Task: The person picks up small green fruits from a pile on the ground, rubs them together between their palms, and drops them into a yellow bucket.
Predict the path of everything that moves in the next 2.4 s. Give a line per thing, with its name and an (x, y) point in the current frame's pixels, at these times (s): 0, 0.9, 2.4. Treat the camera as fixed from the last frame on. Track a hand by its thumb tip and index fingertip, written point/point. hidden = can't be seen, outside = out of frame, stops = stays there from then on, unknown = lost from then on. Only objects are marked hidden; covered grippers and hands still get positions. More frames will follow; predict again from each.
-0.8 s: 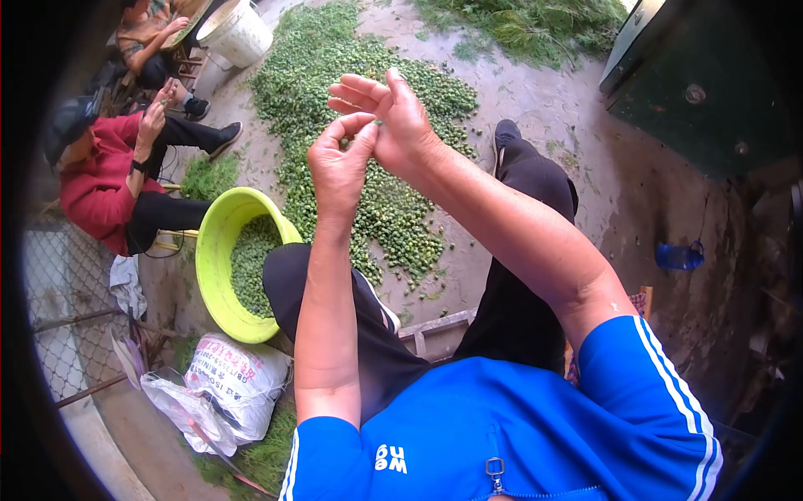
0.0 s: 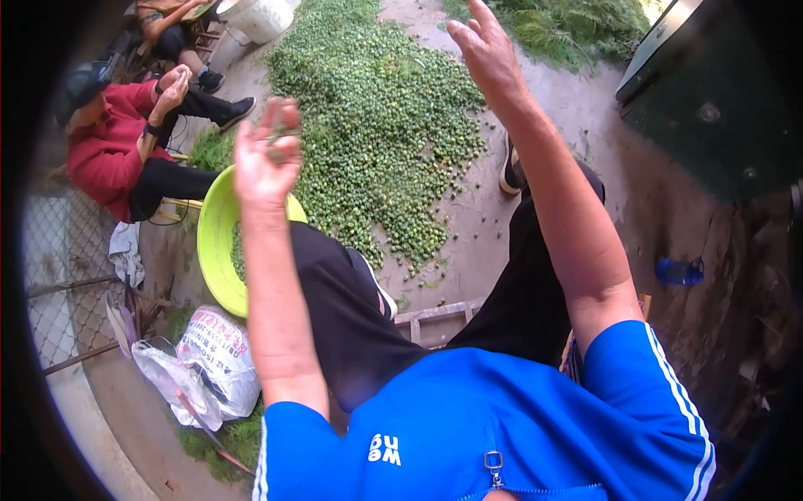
left hand: (246, 121)/(274, 100) (362, 161)/(360, 156) (343, 70)/(378, 74)
right hand: (453, 26)/outside (434, 71)/(431, 63) (401, 82)/(380, 81)

